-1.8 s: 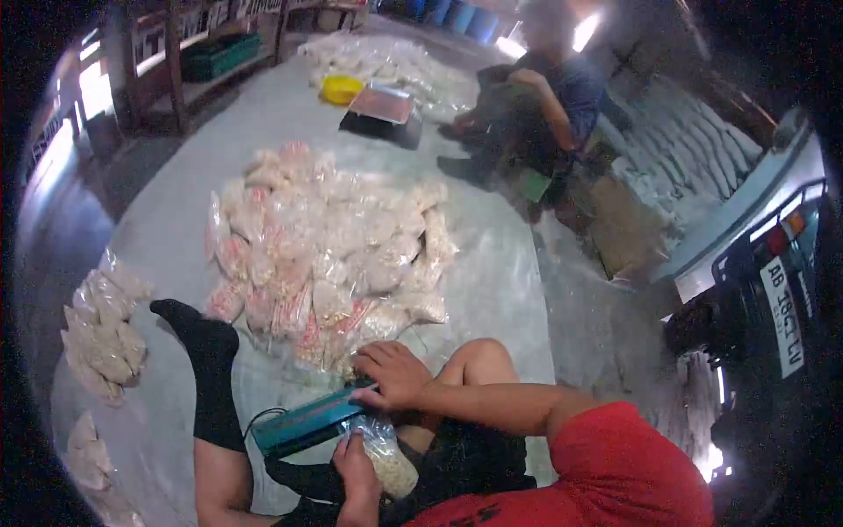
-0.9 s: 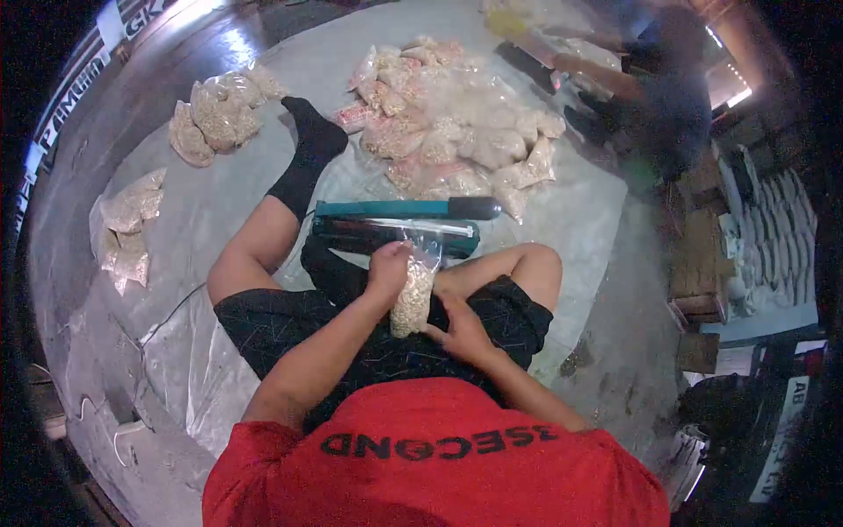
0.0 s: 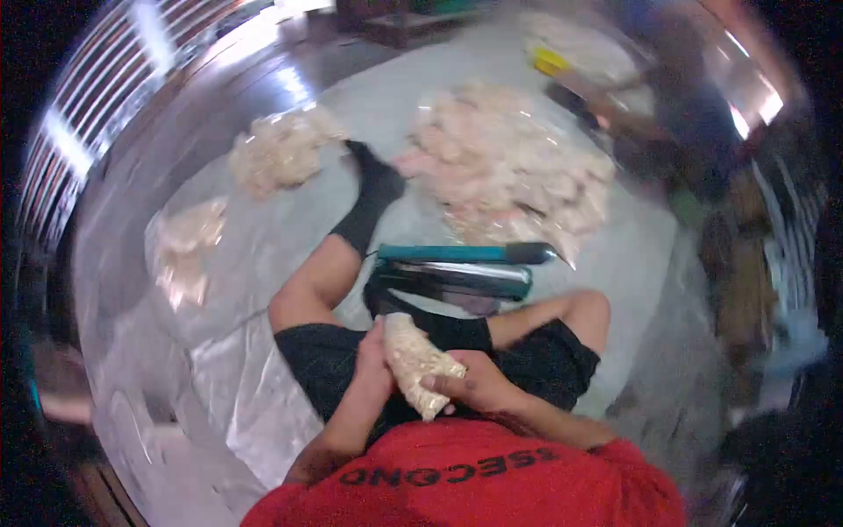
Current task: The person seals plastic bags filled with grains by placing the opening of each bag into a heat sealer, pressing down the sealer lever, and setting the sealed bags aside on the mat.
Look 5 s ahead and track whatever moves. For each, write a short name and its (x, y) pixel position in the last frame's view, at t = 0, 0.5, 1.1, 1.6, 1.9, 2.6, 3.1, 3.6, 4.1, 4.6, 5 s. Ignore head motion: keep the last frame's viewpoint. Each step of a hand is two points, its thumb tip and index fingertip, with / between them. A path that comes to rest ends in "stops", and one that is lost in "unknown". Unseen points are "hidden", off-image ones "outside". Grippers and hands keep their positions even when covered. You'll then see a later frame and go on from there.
clear plastic bag of grains: (419, 364) (306, 113) hidden hidden hidden hidden hidden hidden hidden hidden hidden
clear plastic bag of grains: hidden (619, 203) (620, 191) (488, 350) (474, 342) (482, 329) (489, 330) (469, 333) (467, 330) (469, 328) (468, 320)
left hand: (375, 317)/(404, 322) (296, 97)/(277, 90) (497, 334)/(495, 324) (498, 379)/(485, 347) (445, 321)/(445, 320) (464, 299)/(466, 293) (458, 287)/(457, 277) (457, 275)/(463, 279) stops
right hand: (425, 381)/(427, 377) (589, 248)/(589, 244) (631, 194)/(630, 193) (514, 329)/(515, 322) (502, 319)/(501, 313) (518, 296)/(513, 292) (519, 298)/(513, 295) (495, 284)/(492, 292) (490, 280)/(488, 289) (524, 228)/(533, 221) (508, 243)/(514, 245)

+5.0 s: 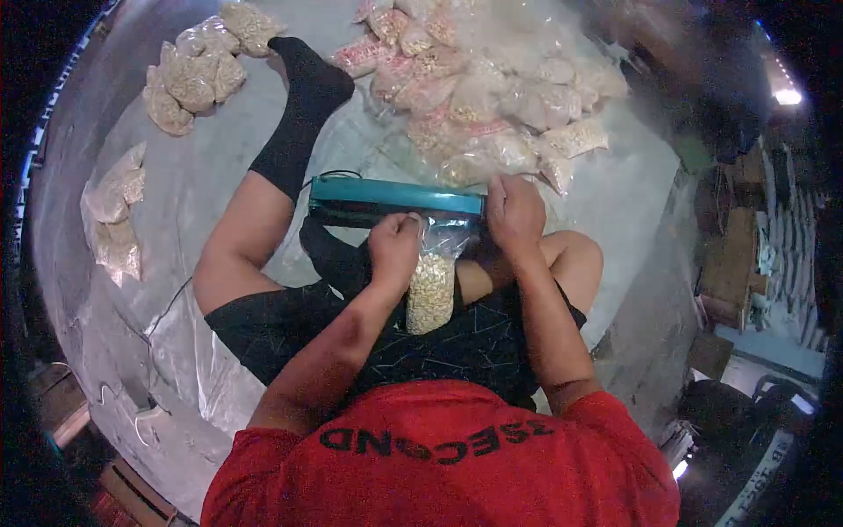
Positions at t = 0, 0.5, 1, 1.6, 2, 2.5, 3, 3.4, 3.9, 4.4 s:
teal heat sealer: (399, 204) (398, 206) (404, 213) (402, 201) (413, 204) (419, 202) stops
clear plastic bag of grains: (432, 285) (448, 308) (443, 313) (442, 274) (428, 260) (330, 238) (159, 135) (156, 149) stops
clear plastic bag of grains: (573, 138) (573, 138) (573, 138) (573, 138) (573, 138) (576, 145) (600, 161) (507, 339) (456, 344) (443, 348)
left hand: (415, 219)/(419, 224) (425, 227)/(433, 232) (428, 224)/(437, 230) (427, 240)/(432, 240) (428, 235)/(433, 237) (256, 244)/(280, 243) (182, 127)/(164, 118) (485, 392)/(486, 319) (449, 393)/(443, 348) (417, 350)/(420, 341)
right hand: (492, 181)/(499, 180) (480, 182)/(492, 172) (480, 185)/(495, 173) (479, 190)/(495, 186) (530, 198)/(542, 184) (580, 170)/(586, 158) (635, 171)/(636, 171) (540, 351)/(547, 338) (486, 341)/(485, 323) (495, 349)/(487, 336)

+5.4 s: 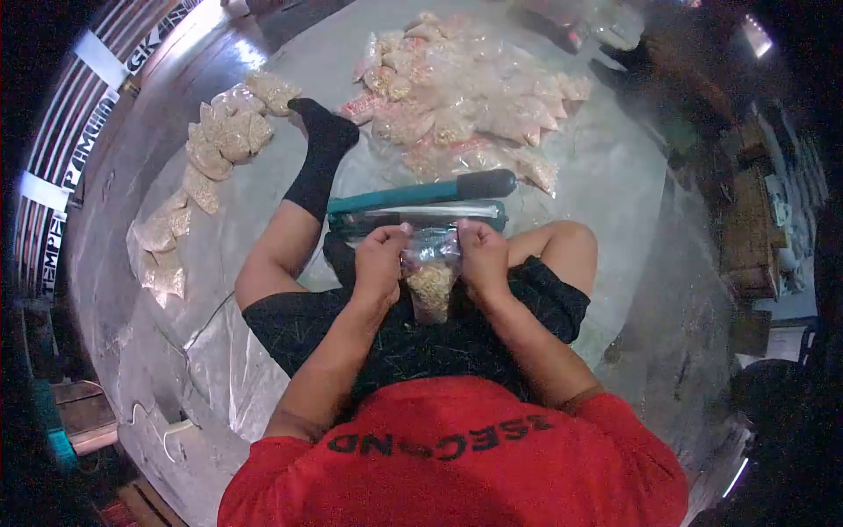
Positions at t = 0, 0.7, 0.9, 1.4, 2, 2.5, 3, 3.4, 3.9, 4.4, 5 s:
teal heat sealer: (418, 207) (418, 207) (418, 207) (418, 207) (408, 210) (402, 215) (398, 211) (398, 211) (402, 218) (414, 209) (420, 212)
clear plastic bag of grains: (431, 285) (430, 286) (433, 288) (433, 287) (435, 289) (437, 292) (437, 282) (439, 283) (437, 296) (441, 287) (459, 286)
left hand: (407, 224)/(411, 231) (412, 220)/(422, 222) (417, 226)/(427, 230) (417, 221)/(428, 226) (417, 224)/(427, 227) (415, 223)/(424, 232) (421, 226)/(431, 229) (421, 226)/(432, 230) (422, 229)/(432, 236) (422, 230)/(434, 237) (420, 257)/(432, 267)
right hand: (461, 222)/(453, 231) (453, 219)/(455, 215) (453, 220)/(455, 218) (465, 212)/(474, 213) (453, 158)/(466, 147) (454, 173)/(468, 174) (449, 176)/(462, 170) (452, 182)/(462, 171) (452, 176)/(467, 173) (473, 182)/(490, 156) (445, 330)/(443, 287)

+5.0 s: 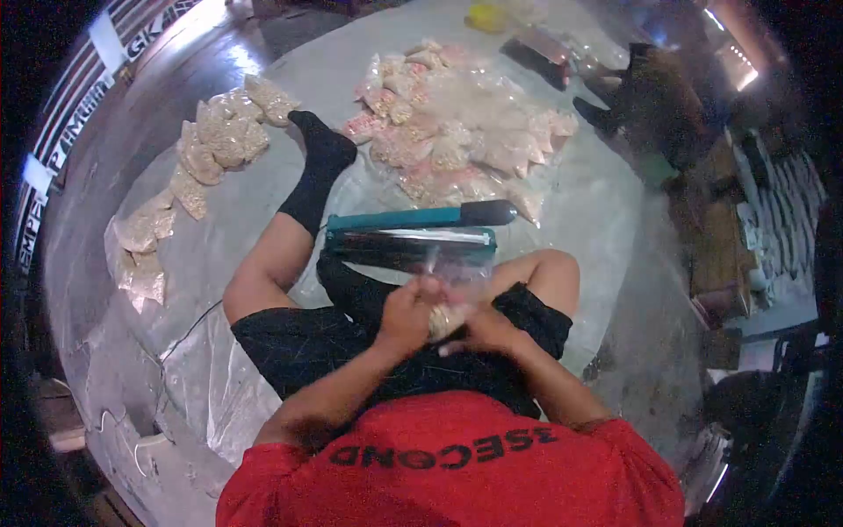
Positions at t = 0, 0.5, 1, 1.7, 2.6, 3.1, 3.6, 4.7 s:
clear plastic bag of grains: (448, 308) (382, 352) (164, 163) (189, 186) stops
clear plastic bag of grains: (558, 124) (558, 124) (558, 124) (558, 126) (413, 333) (422, 325) (431, 310) (433, 315)
left hand: (428, 278)/(436, 288) (341, 298)/(375, 299) (167, 132)/(157, 131) (365, 306)/(343, 298) (408, 312)/(401, 312) (419, 299)/(414, 299) (431, 270)/(436, 275) (433, 253)/(440, 259)
right hand: (444, 349)/(441, 308) (390, 377)/(390, 375) (545, 200)/(537, 202) (577, 132)/(579, 128) (455, 311)/(448, 306) (476, 302)/(468, 300) (473, 264)/(466, 265) (475, 260)/(468, 264)

